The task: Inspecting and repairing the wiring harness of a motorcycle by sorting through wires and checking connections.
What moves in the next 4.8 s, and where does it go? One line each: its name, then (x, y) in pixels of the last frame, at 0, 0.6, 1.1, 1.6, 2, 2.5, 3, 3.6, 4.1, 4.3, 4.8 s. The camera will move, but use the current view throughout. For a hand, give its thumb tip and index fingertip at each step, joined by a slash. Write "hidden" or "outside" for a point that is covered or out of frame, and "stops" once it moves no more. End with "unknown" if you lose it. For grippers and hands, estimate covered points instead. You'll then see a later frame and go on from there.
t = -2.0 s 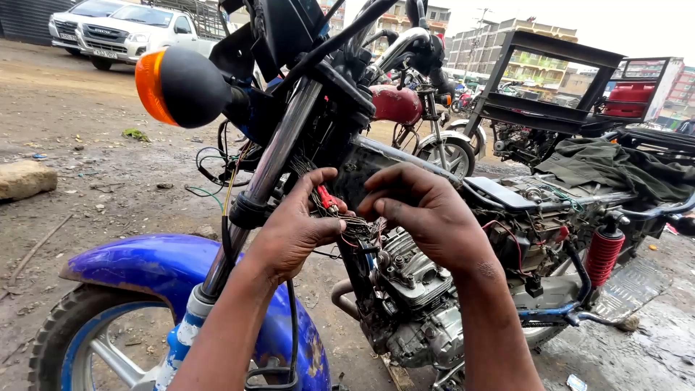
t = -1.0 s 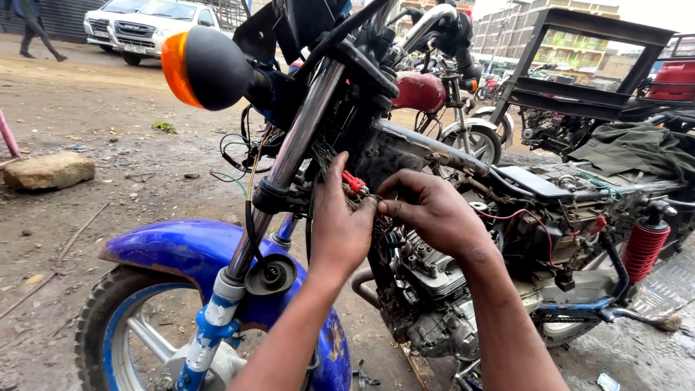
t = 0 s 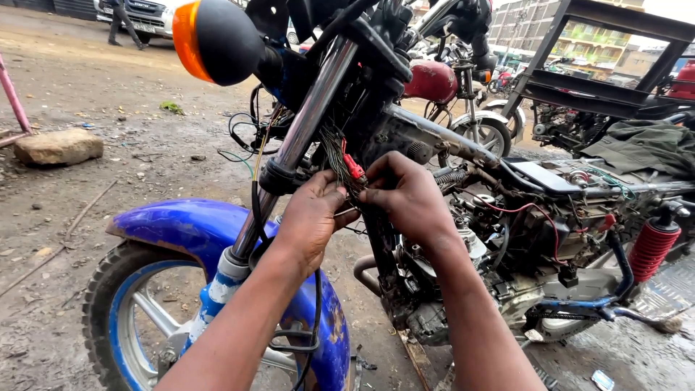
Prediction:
multicolored wiring harness with red connector: (350, 185) (369, 189) (364, 184) (358, 190) (364, 186) (368, 185) (366, 186) (367, 186) (364, 187) (364, 188) (375, 180)
left hand: (345, 193)/(351, 171) (362, 198)/(360, 178) (378, 190)/(368, 174) (370, 207)/(373, 173) (371, 207)/(374, 170) (363, 208)/(369, 176) (366, 207)/(370, 172) (363, 224)/(371, 179) (379, 201)/(370, 182) (379, 198)/(365, 186) (373, 205)/(365, 177)
right hand: (359, 197)/(366, 181) (385, 175)/(394, 164) (381, 178)/(390, 167) (374, 188)/(381, 166) (377, 185)/(385, 170) (387, 177)/(393, 163) (384, 182)/(389, 167) (381, 185)/(389, 164) (375, 196)/(377, 176) (371, 218)/(368, 181) (388, 193)/(400, 165)

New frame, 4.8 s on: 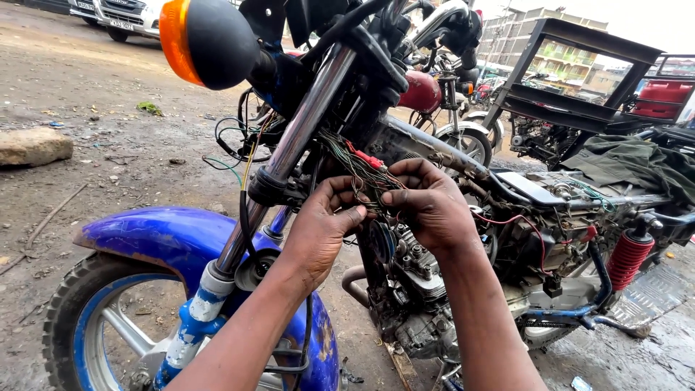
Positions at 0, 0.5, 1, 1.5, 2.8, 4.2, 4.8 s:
multicolored wiring harness with red connector: (369, 185) (370, 186) (365, 188) (363, 185) (348, 196) stops
left hand: (367, 210)/(359, 181) (363, 208)/(356, 184) (365, 201)/(357, 183) (362, 205)/(354, 183) (337, 187)/(332, 180) (342, 200)/(339, 189) (339, 206)/(327, 185)
right hand: (383, 198)/(394, 170) (384, 197)/(394, 171) (357, 215)/(367, 182) (370, 193)/(385, 167) (361, 197)/(359, 188) (355, 190)/(355, 181) (351, 195)/(357, 171)

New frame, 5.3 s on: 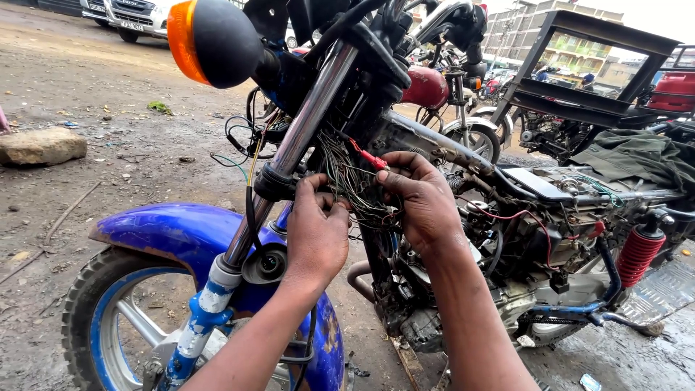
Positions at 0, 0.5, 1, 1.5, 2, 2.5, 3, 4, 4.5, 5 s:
multicolored wiring harness with red connector: (362, 195) (360, 203) (371, 156) (377, 155) (375, 169) (359, 186) (360, 192) (365, 210) stops
left hand: (335, 208)/(330, 181) (343, 199)/(331, 181) (337, 167)/(331, 136) (332, 169)/(336, 127) (341, 174)/(335, 140) (376, 189)/(359, 181) (396, 184)/(369, 184) (349, 211)/(360, 205) (345, 230)/(364, 232) (389, 269)/(393, 235)
right hand: (379, 175)/(385, 159) (373, 185)/(370, 176) (406, 161)/(401, 137) (405, 202)/(403, 174) (448, 150)/(436, 160) (414, 175)/(412, 176) (398, 208)/(405, 205) (404, 219)/(394, 212) (412, 210)/(398, 206) (410, 196)/(394, 192)

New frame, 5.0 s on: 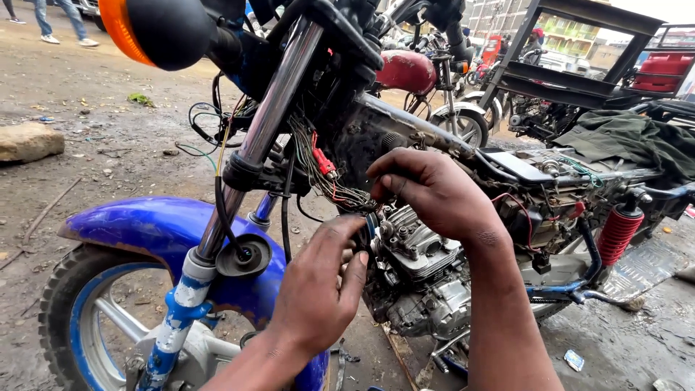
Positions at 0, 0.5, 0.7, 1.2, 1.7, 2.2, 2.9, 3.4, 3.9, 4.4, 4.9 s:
left hand: (361, 257)/(365, 222) (348, 263)/(357, 228) (349, 266)/(358, 231) (346, 267)/(357, 239) (345, 267)/(356, 239) (347, 266)/(358, 239) (353, 266)/(365, 236) (354, 265)/(367, 237) (356, 273)/(369, 239) (355, 242)/(361, 224) (358, 236)/(347, 201)
right hand: (384, 182)/(368, 179) (381, 186)/(374, 178) (361, 216)/(357, 207) (375, 181)/(374, 185) (402, 159)/(396, 155) (392, 171)/(386, 164) (409, 174)/(402, 170) (397, 182)/(394, 179) (393, 186)/(389, 185) stops

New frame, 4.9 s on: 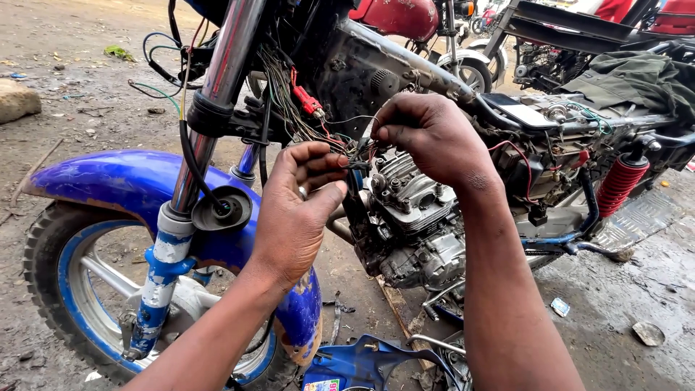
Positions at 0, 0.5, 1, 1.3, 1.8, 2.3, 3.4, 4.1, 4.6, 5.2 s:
multicolored wiring harness with red connector: (326, 139) (326, 144) (320, 141) (331, 143) (332, 144) (360, 137) (374, 136) (382, 146) (318, 147) (314, 148)
left hand: (341, 187)/(328, 148) (338, 174)/(327, 163) (322, 159)/(312, 159) (345, 170)/(331, 164) (396, 194)/(398, 183) (346, 124)/(361, 122) (364, 125)/(368, 126) (370, 133)/(372, 131) (416, 120)/(410, 130) (404, 108)/(398, 115)
right hand: (379, 134)/(372, 131) (409, 110)/(395, 108) (430, 131)/(428, 129) (399, 158)/(396, 156) (391, 143)/(395, 139) (390, 142)/(387, 146) (383, 146)/(392, 142) (418, 168)/(416, 160) (415, 173)/(417, 161) (428, 138)/(419, 140)

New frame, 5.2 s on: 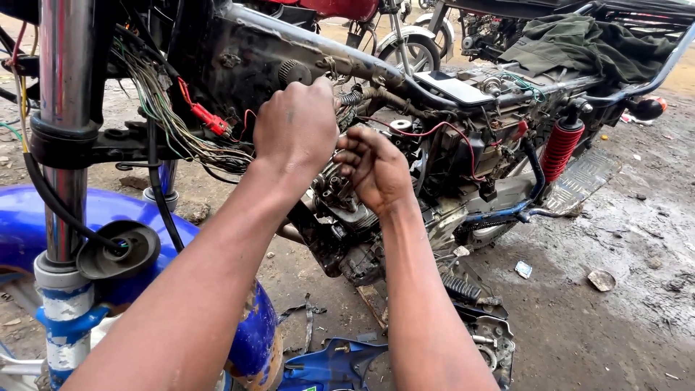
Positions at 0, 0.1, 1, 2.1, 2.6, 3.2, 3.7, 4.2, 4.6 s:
multicolored wiring harness with red connector: (230, 156) (229, 156) (230, 156) (233, 156) (227, 158) (298, 149) (298, 143) (265, 152) (236, 159)
left hand: (326, 99)/(322, 107) (322, 104)/(321, 107) (311, 103)/(318, 107) (325, 101)/(326, 103) (328, 124)/(329, 111) (294, 177)/(288, 145) (285, 185)/(282, 148) (244, 192)/(267, 171) (212, 212)/(214, 184)
right hand: (359, 130)/(349, 133) (354, 107)/(352, 123) (352, 134)/(354, 134) (335, 129)/(348, 123) (354, 120)/(354, 123) (363, 117)/(351, 129) (359, 109)/(347, 129) (317, 119)/(325, 112) (305, 142)/(321, 118)

